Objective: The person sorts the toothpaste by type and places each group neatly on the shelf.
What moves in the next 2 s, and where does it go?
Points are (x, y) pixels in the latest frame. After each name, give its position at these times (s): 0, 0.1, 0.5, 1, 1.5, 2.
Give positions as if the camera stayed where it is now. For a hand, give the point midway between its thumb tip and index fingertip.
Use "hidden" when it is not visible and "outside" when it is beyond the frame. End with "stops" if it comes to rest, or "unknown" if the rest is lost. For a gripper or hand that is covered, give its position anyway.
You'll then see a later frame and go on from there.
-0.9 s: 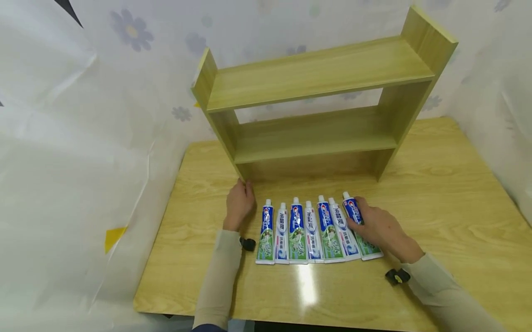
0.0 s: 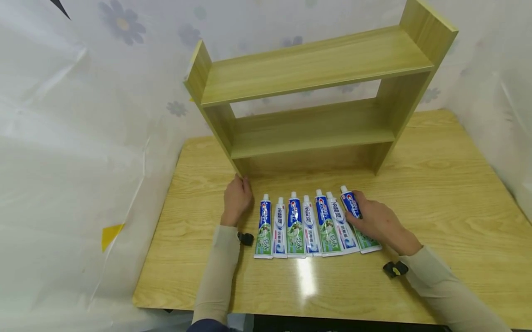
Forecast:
blue and green Crest toothpaste tube: (359, 221) (359, 221) (360, 220) (366, 203) (371, 184) (385, 151)
right hand: (352, 203) (352, 203) (353, 201) (361, 184) (367, 164) (381, 131)

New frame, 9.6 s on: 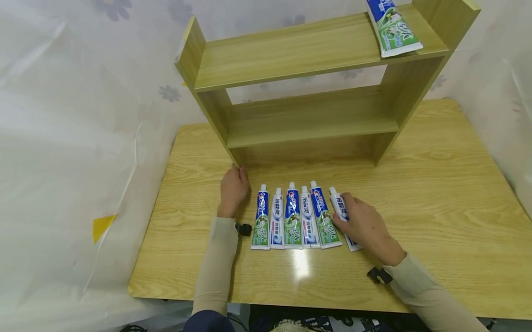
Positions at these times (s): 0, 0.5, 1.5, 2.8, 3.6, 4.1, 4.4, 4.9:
white toothpaste tube: (345, 219) (346, 219) (357, 188) (367, 154) (365, 111) stops
right hand: (340, 205) (341, 204) (353, 174) (359, 137) (366, 103) (368, 99) (371, 102) (370, 131)

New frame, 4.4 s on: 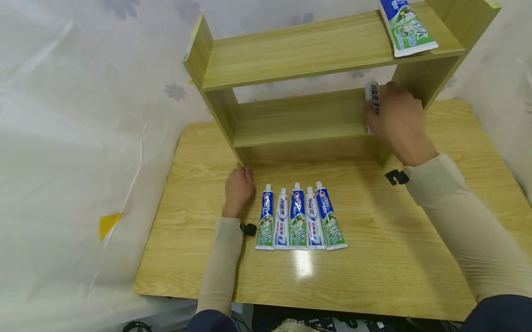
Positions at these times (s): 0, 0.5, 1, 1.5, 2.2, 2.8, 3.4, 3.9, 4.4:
blue and green Crest toothpaste tube: (328, 217) (328, 217) (328, 217) (328, 217) (329, 219) (334, 221) (337, 215) (343, 193) (348, 157)
right hand: (381, 103) (380, 132) (366, 161) (334, 201) (329, 212) (333, 213) (337, 207) (340, 186) (348, 152)

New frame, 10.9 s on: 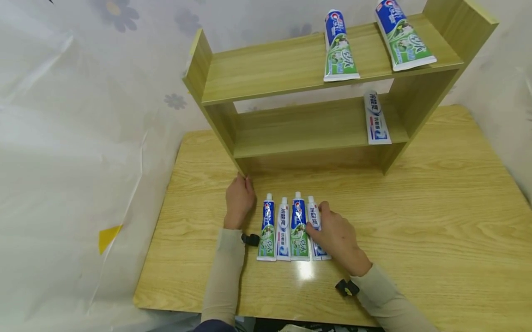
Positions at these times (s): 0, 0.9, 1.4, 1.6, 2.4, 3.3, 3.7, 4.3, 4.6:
white toothpaste tube: (317, 229) (320, 229) (320, 230) (320, 230) (330, 183) (338, 137) (337, 129) (335, 122) (336, 123)
right hand: (316, 217) (319, 216) (319, 215) (319, 215) (328, 168) (337, 124) (336, 116) stops

